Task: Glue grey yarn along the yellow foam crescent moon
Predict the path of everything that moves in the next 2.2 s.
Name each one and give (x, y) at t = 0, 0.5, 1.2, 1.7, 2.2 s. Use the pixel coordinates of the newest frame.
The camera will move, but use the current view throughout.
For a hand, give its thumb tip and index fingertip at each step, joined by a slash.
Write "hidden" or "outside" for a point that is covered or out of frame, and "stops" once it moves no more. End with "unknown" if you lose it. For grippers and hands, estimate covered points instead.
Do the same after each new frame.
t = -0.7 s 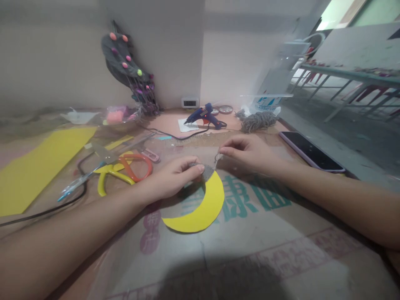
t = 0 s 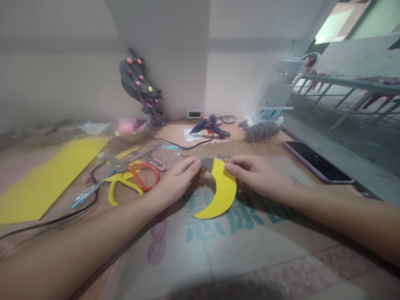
yellow foam crescent moon: (224, 193) (220, 201) (219, 216) (220, 217) (222, 202)
strand of grey yarn: (224, 160) (220, 160) (215, 165) (214, 165) (218, 160)
left hand: (203, 161)/(203, 175) (211, 169)/(208, 175) (215, 181)/(211, 189) (216, 183)/(213, 190) (210, 170)/(210, 179)
right hand: (223, 163)/(230, 177) (222, 168)/(227, 175) (218, 175)/(219, 177) (218, 174)/(219, 177) (224, 164)/(223, 171)

